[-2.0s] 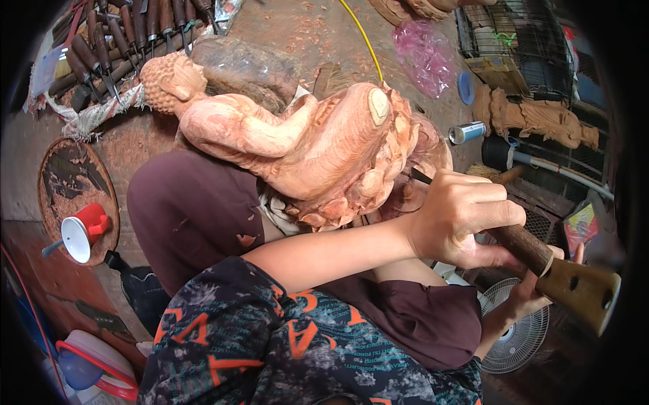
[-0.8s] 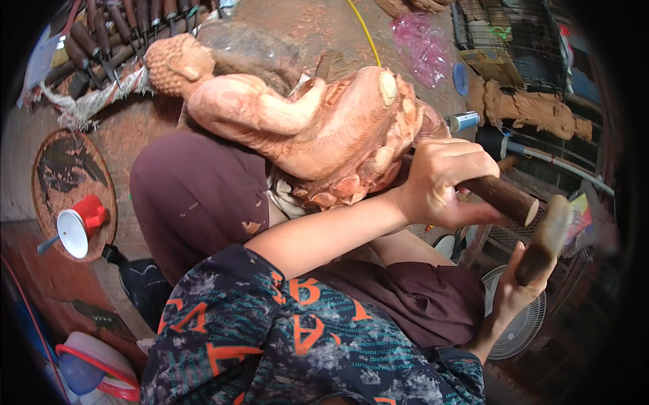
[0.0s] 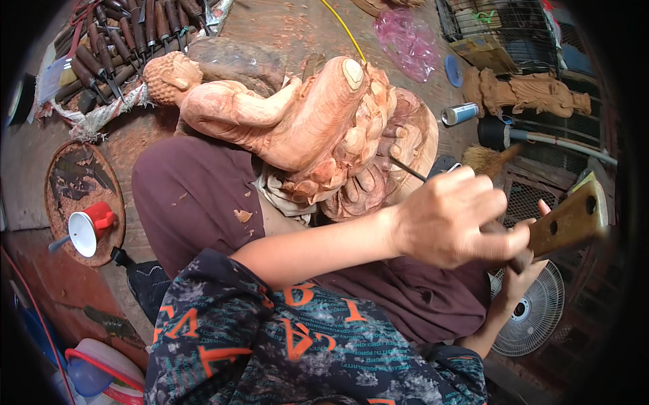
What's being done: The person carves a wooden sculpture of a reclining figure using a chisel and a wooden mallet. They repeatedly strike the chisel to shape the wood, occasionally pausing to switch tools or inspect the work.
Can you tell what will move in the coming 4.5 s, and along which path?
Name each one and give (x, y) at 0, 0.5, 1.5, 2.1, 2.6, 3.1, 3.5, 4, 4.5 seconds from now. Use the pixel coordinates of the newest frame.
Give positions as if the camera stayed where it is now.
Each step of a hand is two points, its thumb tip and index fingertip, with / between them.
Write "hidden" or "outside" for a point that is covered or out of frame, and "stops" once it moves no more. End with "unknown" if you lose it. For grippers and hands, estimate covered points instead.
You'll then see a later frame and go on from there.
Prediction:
flat wooden mallet: (560, 228) (547, 213) (483, 210) (498, 217) (431, 333) (411, 354) (401, 349) (412, 329) (421, 341)
wide chisel with dark brown handle: (461, 211) (449, 204) hidden hidden hidden hidden hidden hidden hidden
chisel with blue-grey ferrule: hidden hidden hidden hidden (374, 257) (361, 256) (355, 250) (362, 248) (368, 250)
left hand: (491, 241)/(519, 227) (480, 248)/(502, 229) outside (407, 213)/(425, 199) (388, 311)/(375, 298) (358, 305)/(350, 294) (344, 300)/(341, 289) (357, 298)/(352, 288) (373, 299)/(364, 290)
right hand: (510, 234)/(542, 202) (500, 229)/(525, 195) (471, 246)/(488, 217) (473, 248)/(497, 222) (455, 289)/(467, 296) (447, 308)/(434, 328) (447, 309)/(423, 323) (464, 308)/(436, 321) (471, 304)/(452, 318)

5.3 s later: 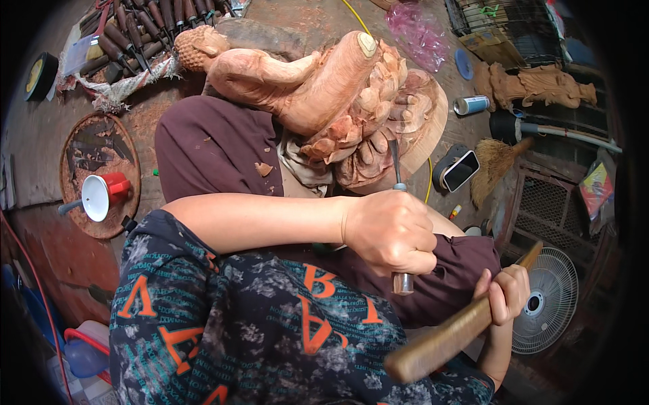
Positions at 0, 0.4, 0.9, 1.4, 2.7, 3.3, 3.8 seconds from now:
flat wooden mallet: (456, 332) (469, 300) (487, 287) (502, 262) (569, 269) (537, 216) (546, 217)
chisel with blue-grey ferrule: (401, 211) (412, 203) (426, 193) (438, 183) (448, 165) (428, 233) (434, 226)
left hand: (419, 271)/(404, 253) (440, 266)/(426, 249) (453, 252)/(453, 235) (484, 227)/(470, 212) (501, 193)/(474, 180) (467, 270)/(466, 260) (477, 270)/(472, 257)
right hand: (492, 267)/(494, 275) (505, 255)/(514, 263) (505, 245)/(524, 249) (508, 237)/(522, 235) (521, 228)/(539, 223) (494, 220)/(514, 201) (494, 218)/(517, 199)

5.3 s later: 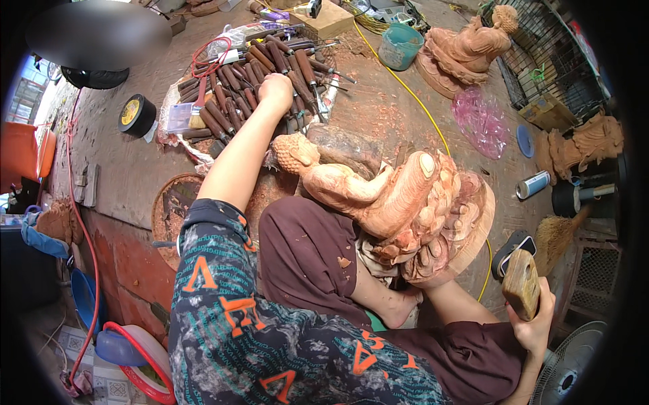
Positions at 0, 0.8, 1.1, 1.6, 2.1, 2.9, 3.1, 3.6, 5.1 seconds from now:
flat wooden mallet: (521, 287) (558, 250) (579, 259) (599, 227) (603, 196) (602, 180) (599, 185) (608, 224) hidden
narrow gouge with reddish-brown handle: hidden (440, 107) (531, 219) (513, 196) (507, 187) (508, 189) (507, 192) (507, 204) (519, 257)
left hand: (279, 87)/(273, 78) (469, 66)/(464, 65) (570, 226)/(578, 194) (555, 183)/(547, 148) (546, 159)/(529, 122) (545, 161)/(531, 134) (545, 166)/(534, 140) (548, 191)/(542, 166) (559, 285)/(568, 256)
right hand: (509, 317)/(525, 282) (520, 297)/(542, 265) (539, 289)/(558, 267) (575, 249)/(594, 211) (588, 205)/(595, 171) (581, 222)/(589, 195) (578, 229)/(588, 203) (580, 245)/(594, 216) (562, 289)/(585, 261)

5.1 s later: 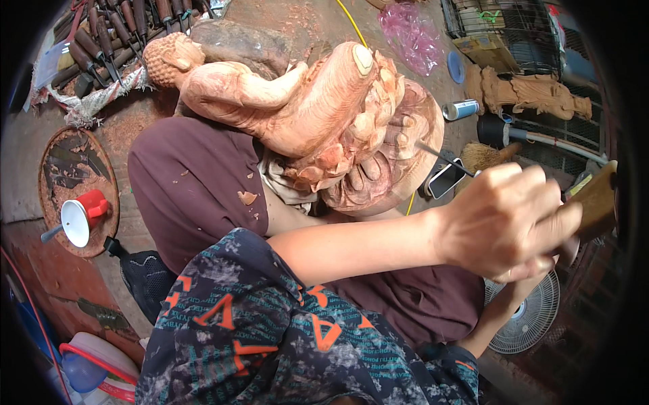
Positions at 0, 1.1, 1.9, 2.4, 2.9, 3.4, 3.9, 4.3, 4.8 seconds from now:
flat wooden mallet: (591, 206) (547, 185) (552, 208) (543, 231) (551, 268) (554, 281) (554, 231) (547, 215) (550, 210)
narrow gouge with reddish-brown handle: (497, 194) (481, 133) (485, 152) (475, 184) (478, 188) (466, 202) (488, 160) (479, 143) (483, 176)
left hand: (543, 237)/(561, 210) (534, 143)/(531, 119) (535, 170)/(540, 148) (513, 224)/(532, 201) (512, 229)/(536, 205) (496, 250)/(525, 226) (541, 194)/(548, 162) (532, 164)/(534, 137) (530, 209)/(539, 179)
right hand: (526, 232)/(549, 210) (518, 209)/(536, 194) (516, 223)/(538, 208) (510, 247)/(534, 232) (516, 249)/(549, 237) (519, 256)/(549, 245) (521, 224)/(550, 205) (512, 216)/(539, 197) (505, 223)/(525, 207)

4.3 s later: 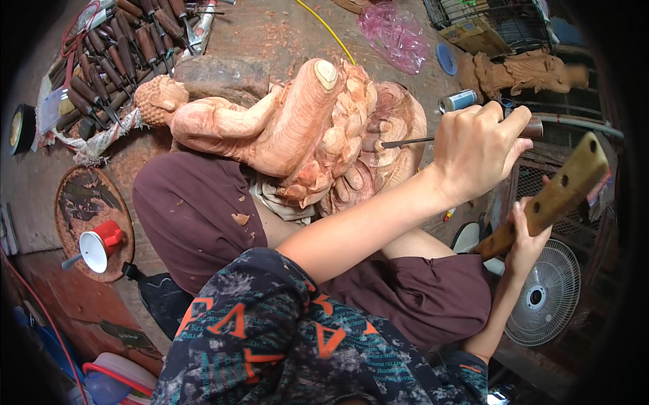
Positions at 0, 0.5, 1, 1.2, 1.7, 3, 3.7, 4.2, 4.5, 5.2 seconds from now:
flat wooden mallet: (553, 199) (555, 193) (558, 209) (558, 219) (558, 249) (542, 298) (550, 285) (561, 286) (562, 291) (565, 290)
narrow gouge with reddish-brown handle: (464, 136) (470, 170) (469, 171) (467, 177) (463, 184) (448, 206) (438, 197) (455, 205) (457, 195) (447, 206)
left hand: (524, 148)/(522, 118) (527, 197)/(532, 164) (523, 207)/(539, 170) (513, 216)/(534, 176) (507, 224)/(523, 186) (483, 257)/(496, 225) (474, 242)/(483, 213) (490, 263)/(521, 224) (493, 244)/(515, 208) (484, 260)/(501, 226)
right hand: (514, 206)/(541, 181) (508, 214)/(529, 194) (511, 219)/(538, 193) (515, 219)/(548, 194) (519, 232)/(556, 211) (520, 252)/(545, 240) (518, 250)/(536, 237) (520, 263)/(546, 240) (521, 249)/(556, 235) (522, 249)/(558, 238)

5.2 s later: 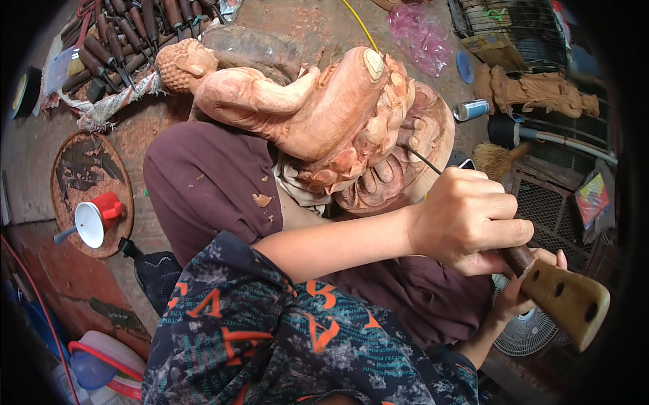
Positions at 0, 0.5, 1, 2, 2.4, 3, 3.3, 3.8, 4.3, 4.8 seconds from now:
flat wooden mallet: (563, 299) (537, 286) (514, 306) (541, 278) (554, 283) (563, 271) (547, 249) (544, 241) (559, 259) (554, 254)
narrow gouge with reddish-brown handle: (472, 208) (462, 204) (464, 204) (436, 234) (478, 193) (478, 182) (471, 184) (468, 180) (479, 185) (481, 174)
left hand: (499, 261)/(519, 231) (490, 257)/(507, 230) (491, 261)/(496, 237) (483, 271)/(481, 259) (511, 241)/(538, 211) (513, 222)/(531, 191) (503, 227)/(523, 198) (504, 212)/(520, 188) (518, 233)/(543, 211) (525, 213)/(543, 180)
right hand: (527, 257)/(560, 250) (522, 260)/(546, 250) (521, 264)/(550, 265) (505, 249)/(527, 239) (517, 255)/(542, 241) (525, 247)/(549, 239) (525, 251)/(543, 240) (517, 245)/(542, 236) (520, 247)/(548, 234) (520, 241)/(543, 230)

